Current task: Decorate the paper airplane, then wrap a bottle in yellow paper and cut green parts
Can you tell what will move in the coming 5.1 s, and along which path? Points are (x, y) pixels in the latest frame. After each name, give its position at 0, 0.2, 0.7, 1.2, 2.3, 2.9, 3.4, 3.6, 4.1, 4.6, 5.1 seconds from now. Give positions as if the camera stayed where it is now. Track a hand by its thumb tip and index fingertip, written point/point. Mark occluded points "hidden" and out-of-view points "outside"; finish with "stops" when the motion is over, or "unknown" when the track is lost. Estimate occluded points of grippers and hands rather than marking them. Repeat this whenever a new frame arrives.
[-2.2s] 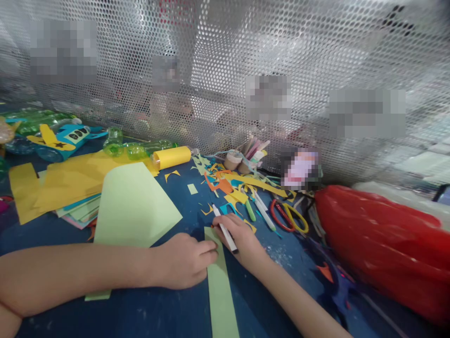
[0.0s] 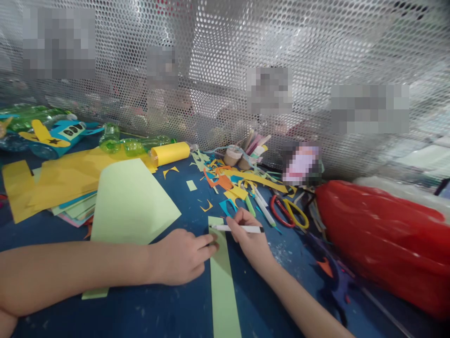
light green paper strip: (222, 277) (222, 277) (222, 277) (222, 277) (223, 277) (224, 278) (232, 275) (232, 267) (213, 262) (211, 273) (216, 276)
white marker with black tip: (238, 228) (237, 228) (242, 225) (248, 225) (257, 220) (244, 224) (249, 221) (248, 222) (266, 213) (247, 223) (235, 223)
left hand: (204, 261)/(217, 246) (204, 261)/(216, 246) (204, 261)/(217, 246) (204, 261)/(218, 246) (204, 263)/(219, 250) (204, 263)/(218, 249) (204, 269)/(220, 259) (204, 274)/(220, 263) (204, 277)/(219, 264) (202, 260)/(215, 246) (205, 261)/(218, 248)
right hand: (227, 216)/(238, 228) (226, 216)/(238, 228) (231, 212)/(243, 225) (239, 214)/(251, 226) (255, 204)/(249, 217) (231, 211)/(241, 220) (237, 208)/(241, 216) (237, 207)/(241, 215) (256, 199)/(258, 208) (243, 206)/(239, 215) (228, 214)/(237, 224)

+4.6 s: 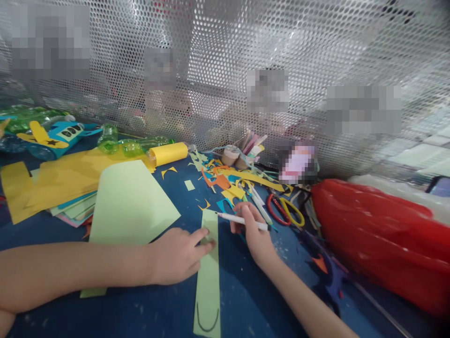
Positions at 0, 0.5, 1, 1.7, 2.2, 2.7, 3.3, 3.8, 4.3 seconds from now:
white marker with black tip: (243, 221) (232, 221) (224, 217) (234, 222) (232, 225) (230, 226) (233, 224) (240, 224) (242, 226)
right hand: (240, 205)/(236, 214) (225, 212)/(233, 222) (220, 210)/(219, 210) (225, 210)/(228, 220) (221, 216)/(231, 225) (220, 216)/(228, 226) (224, 213)/(233, 223) (231, 215)/(241, 224) (235, 216)/(246, 226)

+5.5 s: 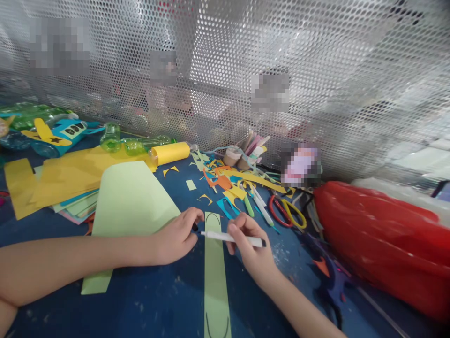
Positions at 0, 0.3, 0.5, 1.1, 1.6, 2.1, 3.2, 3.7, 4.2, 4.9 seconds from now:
light green paper strip: (216, 274) (216, 274) (216, 274) (216, 274) (216, 274) (216, 274) (215, 269) (211, 267) (210, 245) (204, 232)
white marker with black tip: (233, 238) (230, 235) (227, 234) (221, 237) (205, 252) (217, 255) (266, 209) stops
black marker cap: (195, 227) (196, 223) (197, 219) (194, 223) (171, 244) (179, 247) hidden hidden hidden hidden
red and yellow handled scissors: (286, 210) (286, 210) (286, 210) (286, 210) (286, 210) (286, 210) (284, 208) (311, 205) (250, 195) (246, 203)
left hand: (190, 234)/(203, 224) (191, 234)/(204, 222) (192, 233)/(205, 218) (194, 229)/(205, 212) (186, 194)/(199, 206) (188, 197)/(197, 211) (217, 250)/(210, 215) (208, 242)/(217, 212) (209, 222)/(220, 191) (218, 212)/(218, 196)
right hand: (229, 222)/(237, 237) (223, 228)/(229, 237) (224, 229)/(223, 238) (215, 231)/(215, 238) (197, 259)/(190, 255) (210, 252)/(198, 252) (277, 200)/(283, 199) (283, 201)/(293, 201) (244, 193)/(239, 204) (217, 209)/(228, 205)

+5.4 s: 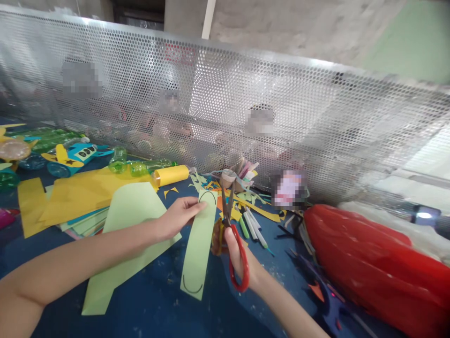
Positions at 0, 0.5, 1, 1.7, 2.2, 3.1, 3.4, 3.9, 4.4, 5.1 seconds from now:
light green paper strip: (199, 244) (201, 241) (204, 241) (205, 241) (202, 242) (189, 239) (184, 234) (181, 223) (202, 216) (202, 186)
red and yellow handled scissors: (229, 229) (225, 231) (225, 231) (226, 231) (226, 230) (226, 229) (227, 228) (230, 225) (238, 225) (239, 229)
left hand: (211, 202)/(213, 211) (211, 205)/(210, 216) (212, 206)/(211, 219) (212, 206)/(211, 218) (209, 205)/(211, 214) (207, 202)/(208, 211) (206, 199)/(205, 210) (203, 195)/(205, 193) (229, 255)/(236, 251) (215, 222)/(217, 204)
right hand: (224, 227)/(217, 244) (215, 232)/(219, 248) (217, 231)/(218, 248) (218, 231)/(223, 247) (219, 230)/(225, 247) (220, 228)/(228, 247) (221, 228)/(231, 245) (224, 226)/(236, 244) (238, 221)/(243, 246) (244, 223)/(230, 248)

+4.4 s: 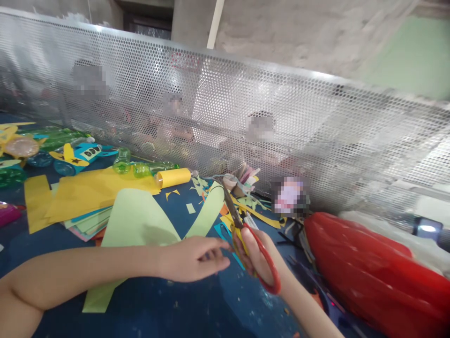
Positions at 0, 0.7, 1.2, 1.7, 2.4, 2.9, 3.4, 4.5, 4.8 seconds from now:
light green paper strip: (204, 218) (205, 189) (193, 200) (180, 212) (181, 215) (180, 217) (180, 217) (186, 203) (186, 195)
red and yellow handled scissors: (240, 228) (240, 232) (221, 242) (220, 246) (221, 245) (221, 246) (221, 245) (228, 238) (229, 236)
left hand: (230, 257)/(236, 254) (217, 224)/(219, 208) unknown
right hand: (240, 225)/(243, 250) (245, 227)/(231, 251) (220, 243)/(215, 264) (218, 248)/(204, 256) (220, 248)/(206, 253) (221, 247)/(208, 259) (222, 247)/(208, 259) (229, 239)/(226, 259) (228, 235)/(230, 260)

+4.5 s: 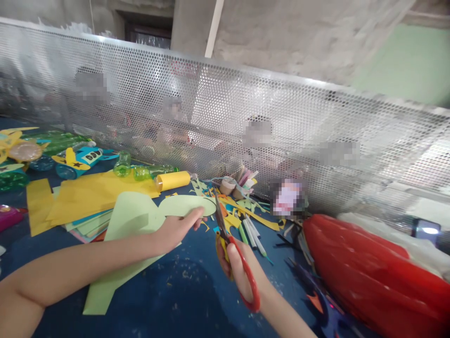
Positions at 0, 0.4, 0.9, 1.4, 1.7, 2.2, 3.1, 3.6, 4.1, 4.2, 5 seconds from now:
light green paper strip: (186, 205) (186, 197) (188, 195) (190, 193) (190, 192) (190, 189) (194, 189) (195, 190) (197, 192) stops
left hand: (201, 207)/(194, 229) (202, 205)/(195, 222) (202, 202)/(195, 220) (200, 201)/(194, 219) (199, 200)/(193, 217) (202, 193)/(200, 195) (204, 200)/(203, 197) (205, 201)/(204, 199) (205, 204)/(203, 192) (205, 205)/(203, 189) (205, 207)/(204, 188)
right hand: (227, 240)/(224, 260) (227, 237)/(229, 262) (226, 236)/(229, 262) (225, 236)/(231, 261) (224, 235)/(232, 262) (224, 235)/(232, 263) (221, 238)/(217, 259) (222, 240)/(215, 258) (221, 241)/(214, 252) (222, 240)/(214, 253) (224, 238)/(221, 260)

